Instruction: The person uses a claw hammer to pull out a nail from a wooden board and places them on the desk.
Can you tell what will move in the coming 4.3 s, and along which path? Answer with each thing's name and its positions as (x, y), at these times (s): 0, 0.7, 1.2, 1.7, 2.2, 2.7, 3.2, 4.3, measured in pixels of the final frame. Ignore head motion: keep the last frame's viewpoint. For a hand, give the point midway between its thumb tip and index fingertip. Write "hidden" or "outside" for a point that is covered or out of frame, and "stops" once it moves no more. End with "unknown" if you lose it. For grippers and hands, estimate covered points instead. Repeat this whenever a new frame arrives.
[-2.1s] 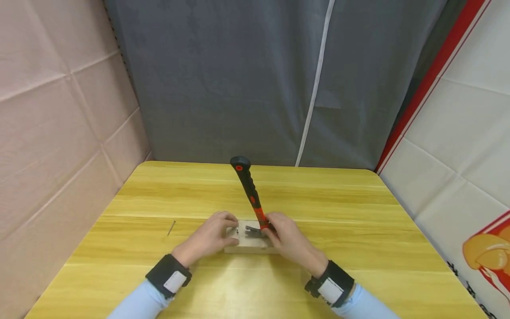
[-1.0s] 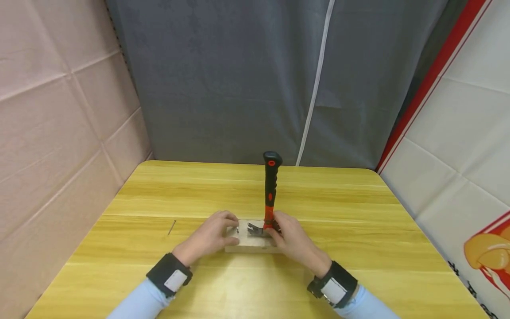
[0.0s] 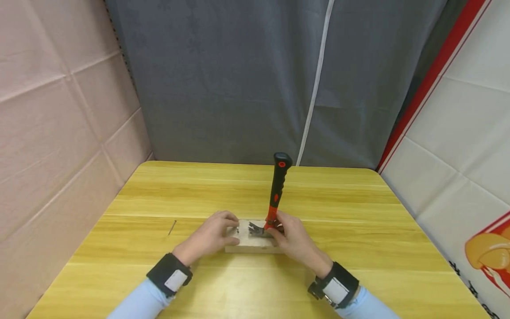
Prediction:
claw hammer with red and black handle: (276, 197) (282, 196) (287, 195) (296, 195) (300, 195) (305, 196) stops
left hand: (241, 236) (241, 236) (241, 236) (241, 236) (242, 236) (242, 235) (246, 221) (261, 224)
right hand: (268, 229) (270, 227) (272, 226) (274, 225) stops

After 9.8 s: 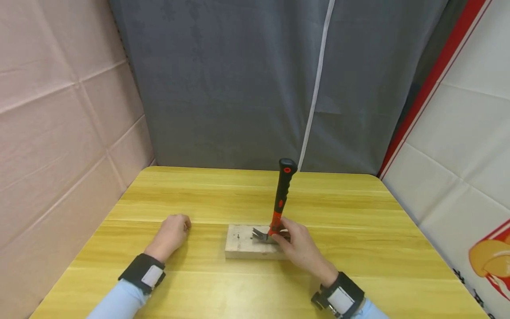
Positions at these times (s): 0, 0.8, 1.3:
left hand: (187, 231) (185, 230) (199, 225)

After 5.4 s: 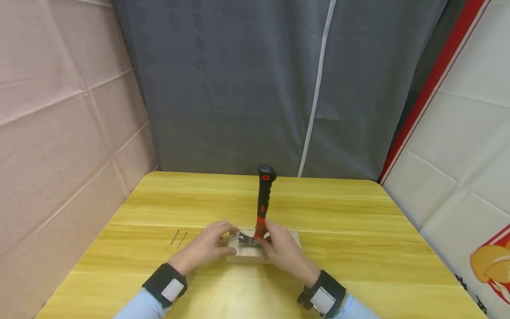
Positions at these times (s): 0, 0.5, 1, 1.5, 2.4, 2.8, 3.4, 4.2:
claw hammer with red and black handle: (262, 207) (263, 209) (272, 206) (280, 205) (292, 206) (295, 205) stops
thin metal nail: (240, 239) (241, 239) (241, 238) (243, 237) (244, 235) stops
left hand: (239, 245) (240, 247) (239, 247) (239, 246) (241, 236) (250, 227) (253, 235) (252, 235)
right hand: (257, 238) (258, 239) (260, 236) (263, 235) (267, 233) stops

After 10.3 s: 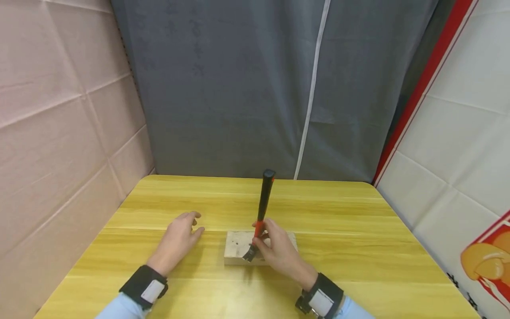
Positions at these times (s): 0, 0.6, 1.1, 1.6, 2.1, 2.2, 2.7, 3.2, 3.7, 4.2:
claw hammer with red and black handle: (261, 215) (257, 217) (257, 218) (257, 217) (257, 217) (257, 216) (246, 209) (230, 202) (216, 203) (213, 210)
left hand: (202, 225) (247, 234) (260, 235) (262, 238) (262, 237) (262, 237) (250, 230) (232, 226) (217, 228) (215, 235)
right hand: (254, 235) (254, 236) (255, 236) (263, 237) (276, 239) (278, 240) (277, 245) (276, 251) stops

